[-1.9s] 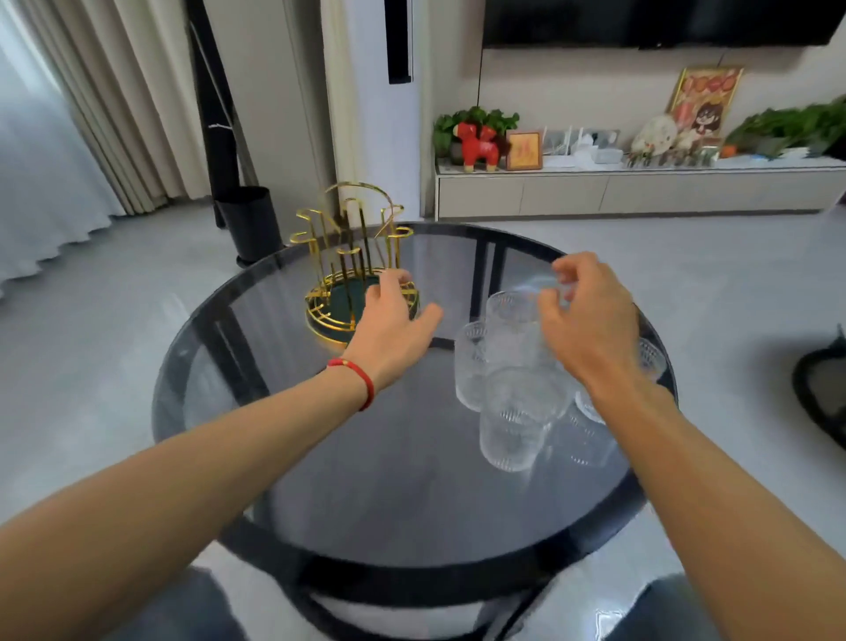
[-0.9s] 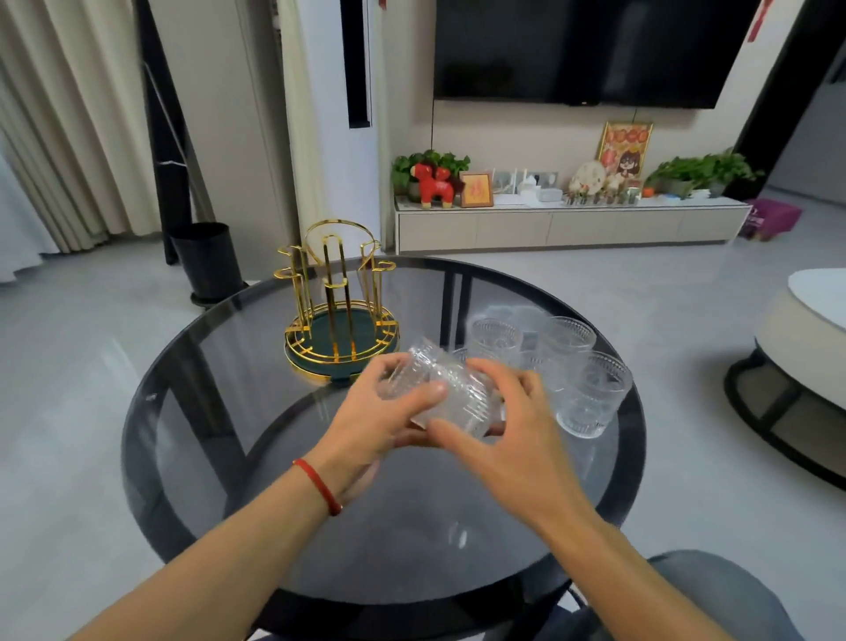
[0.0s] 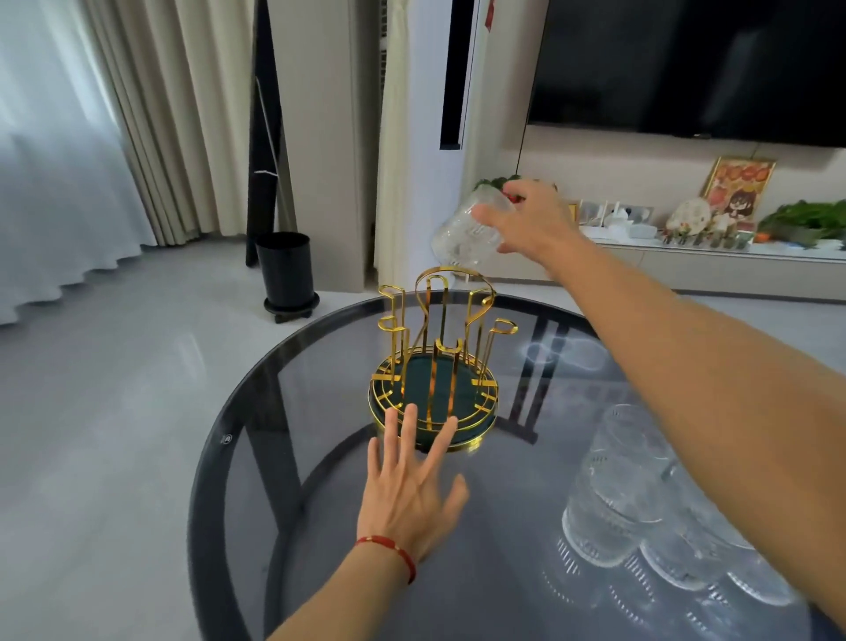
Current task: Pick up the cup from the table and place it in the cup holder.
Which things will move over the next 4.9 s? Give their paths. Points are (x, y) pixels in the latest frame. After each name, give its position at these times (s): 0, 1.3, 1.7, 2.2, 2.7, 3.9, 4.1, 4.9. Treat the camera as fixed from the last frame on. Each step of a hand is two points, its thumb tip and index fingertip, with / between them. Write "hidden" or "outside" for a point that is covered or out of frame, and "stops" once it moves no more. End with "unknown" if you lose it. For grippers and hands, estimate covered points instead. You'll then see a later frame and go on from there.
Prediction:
ribbed clear glass cup: (471, 229) (441, 308) stops
ribbed clear glass cup: (608, 513) (608, 513) (608, 513) (602, 511) (500, 442) (387, 293) (390, 309) (394, 319)
left hand: (463, 472)/(449, 412) (467, 484)/(458, 416) (514, 483)/(527, 452) (541, 511)/(540, 453) (524, 447)/(466, 392) (450, 481)/(443, 417) (451, 480)/(445, 417) (483, 486)/(476, 417)
right hand: (474, 209)/(503, 186) (601, 357)/(585, 353) (586, 502)/(628, 446) (579, 515)/(624, 453) (535, 445)/(516, 422) (362, 278)/(395, 252) (365, 300)/(393, 270) (553, 380)/(546, 361)

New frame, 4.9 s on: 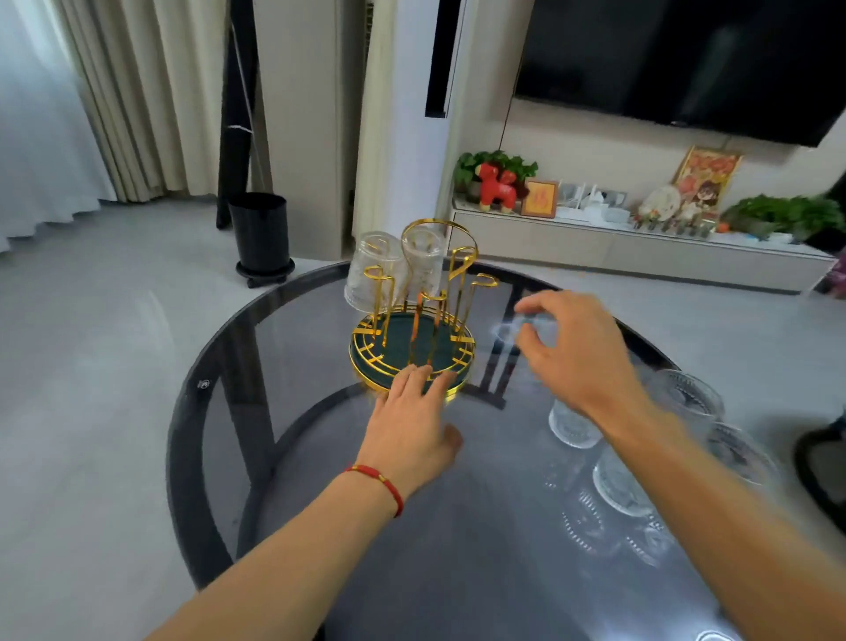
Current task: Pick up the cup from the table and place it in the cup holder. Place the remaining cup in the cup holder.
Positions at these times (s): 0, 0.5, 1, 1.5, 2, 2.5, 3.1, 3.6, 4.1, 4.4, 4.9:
ribbed clear glass cup: (629, 476) (629, 476) (541, 446) (498, 382) (544, 221) (472, 242) (458, 276) stops
ribbed clear glass cup: (576, 419) (576, 419) (576, 419) (576, 419) (576, 419) (576, 419) (576, 419) (576, 419) (548, 400) (501, 407) (486, 348)
left hand: (454, 426)/(450, 365) (484, 448)/(483, 392) (573, 503)/(545, 401) (522, 397)/(481, 368) (456, 425)/(444, 365) (452, 421)/(432, 368) (452, 421)/(433, 368) (452, 420)/(437, 368) (550, 428)/(519, 372) (528, 433)/(495, 380) (417, 349)/(446, 361)
right hand: (524, 325)/(517, 310) (609, 468)/(653, 406) (540, 489)/(558, 385) (532, 390)/(520, 375) (538, 217)/(569, 173) (476, 244)/(476, 201) (467, 276)/(459, 228) (554, 394)/(569, 347) (534, 439)/(526, 357) (486, 454)/(499, 355) (499, 341)/(519, 304)

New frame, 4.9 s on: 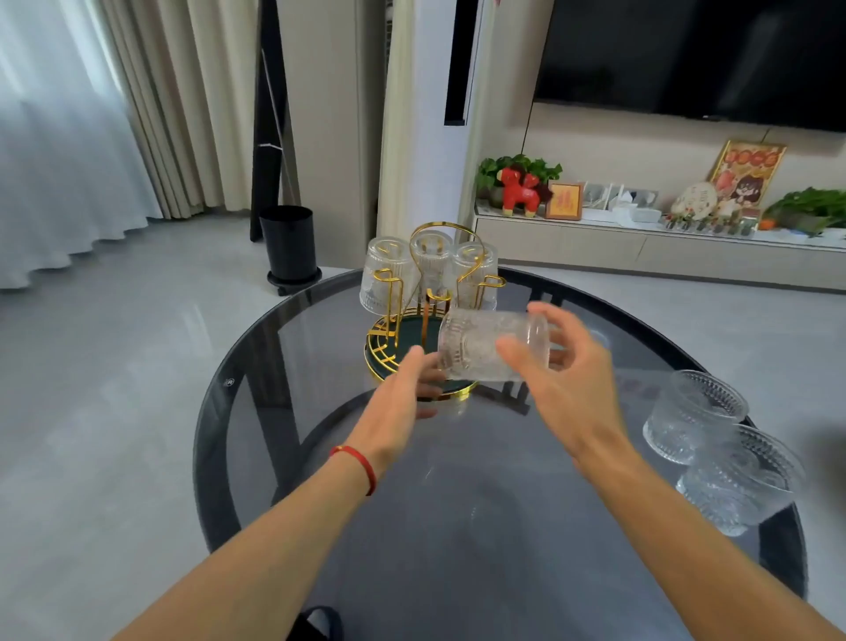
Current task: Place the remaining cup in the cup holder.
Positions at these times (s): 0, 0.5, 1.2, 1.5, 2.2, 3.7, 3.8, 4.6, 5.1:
ribbed clear glass cup: (492, 346) (396, 251) (389, 308) stops
ribbed clear glass cup: (740, 480) (740, 480) (740, 480) (740, 480) (745, 483) (528, 401) (546, 378) (477, 302) (485, 311)
left hand: (426, 348)/(455, 360) (454, 420)/(445, 369) (449, 427)/(448, 370) (449, 423)/(448, 381) (530, 466)/(536, 433) (515, 436)/(492, 376) (494, 424)/(474, 373) (467, 427)/(452, 381) (484, 419)/(464, 382)
right hand: (502, 339)/(525, 303) (378, 235)/(429, 176) (367, 284)/(404, 253) (391, 283)/(410, 266) (685, 452)/(750, 414) (541, 390)/(533, 382) (549, 368)/(566, 349) (455, 290)/(490, 249) (467, 316)/(505, 264)

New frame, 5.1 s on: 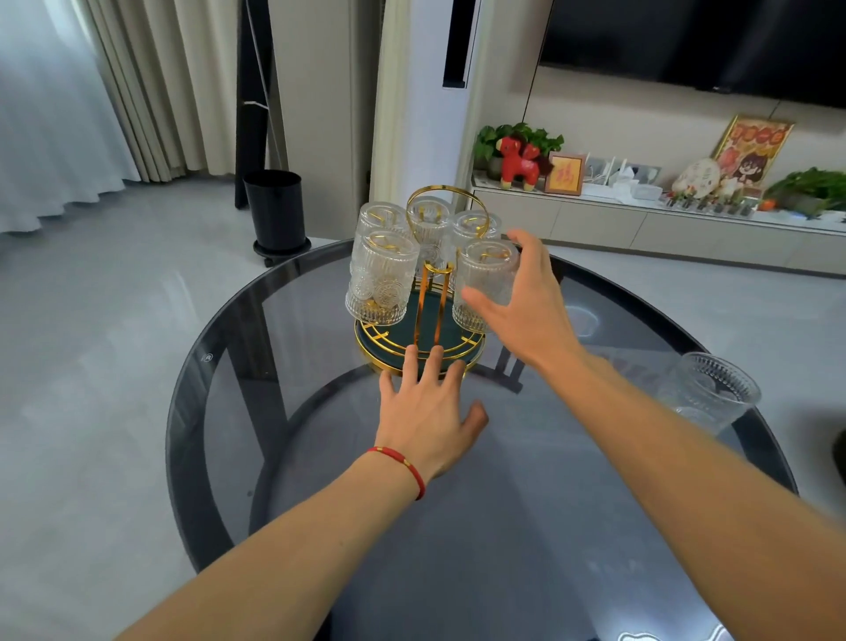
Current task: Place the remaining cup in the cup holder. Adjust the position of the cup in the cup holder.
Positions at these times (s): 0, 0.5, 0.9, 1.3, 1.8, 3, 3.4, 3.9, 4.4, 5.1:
ribbed clear glass cup: (705, 397) (698, 395) (693, 395) (574, 413) (517, 401) (434, 299) stops
left hand: (480, 399)/(460, 360) (515, 405)/(517, 379) (544, 426)/(543, 384) (606, 443)/(568, 364) (523, 426)/(492, 358) (474, 433)/(454, 381) (474, 422)/(454, 378) stops
right hand: (465, 289)/(508, 233) (632, 384)/(659, 341) (657, 388)/(720, 380) (559, 463)/(566, 373) (549, 383)/(526, 363) (408, 285)/(432, 237) (413, 274)/(436, 242) (492, 307)/(487, 251) (508, 306)/(492, 249) (514, 304)/(501, 252)

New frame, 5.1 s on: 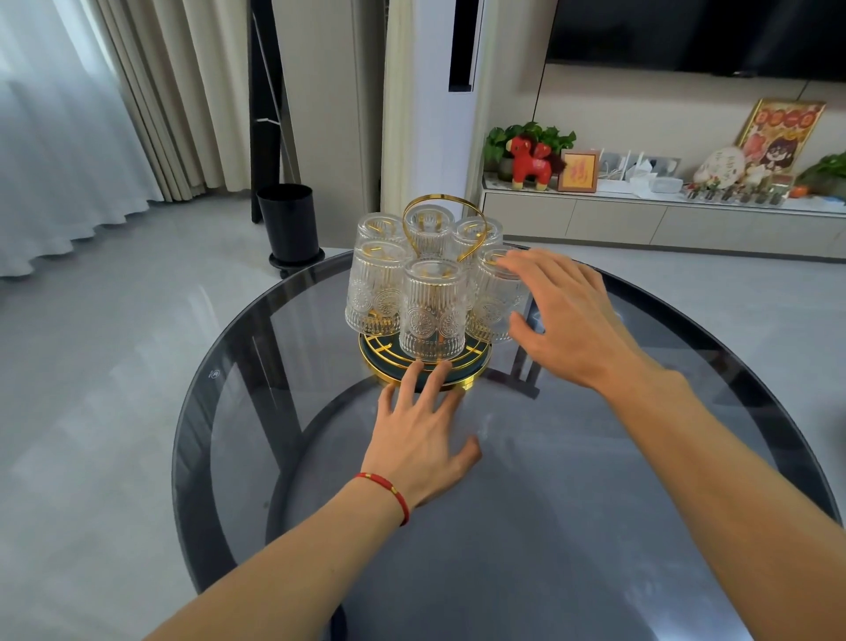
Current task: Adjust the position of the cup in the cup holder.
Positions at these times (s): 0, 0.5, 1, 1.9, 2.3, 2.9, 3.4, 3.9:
right hand: (515, 315)/(501, 261) (516, 312)/(501, 263) (526, 299)/(520, 248) (502, 199)/(492, 195) (497, 206)/(471, 229) (503, 205)/(478, 225) (477, 178)/(462, 195) (407, 154)/(411, 185)

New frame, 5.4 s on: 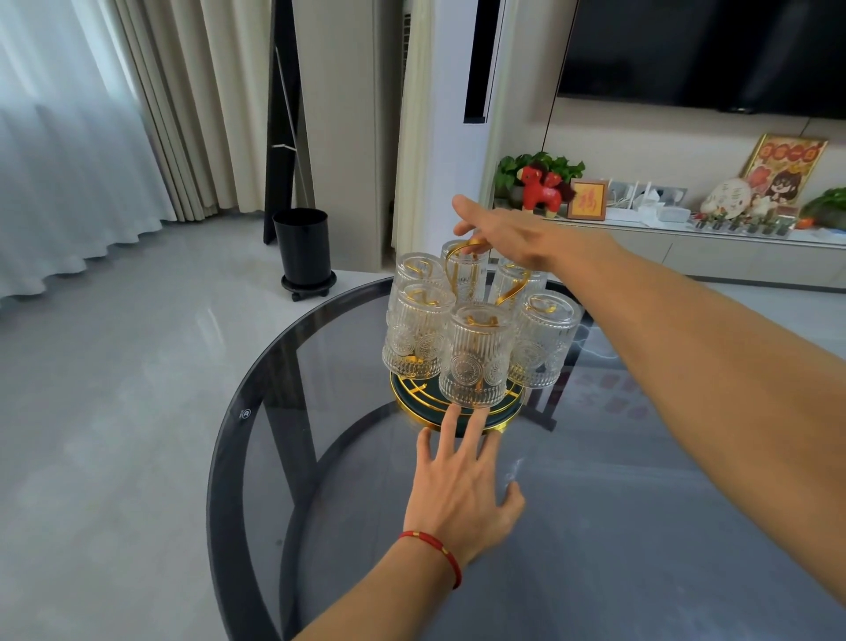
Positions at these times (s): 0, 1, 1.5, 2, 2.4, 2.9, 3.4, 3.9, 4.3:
right hand: (457, 194)/(458, 234) (422, 245)/(415, 269) (402, 243)/(398, 263) (417, 232)/(424, 246) (420, 242)/(404, 248) (391, 318)/(441, 277) (389, 324)/(432, 297) (451, 363)/(464, 275) (454, 349)/(463, 281)

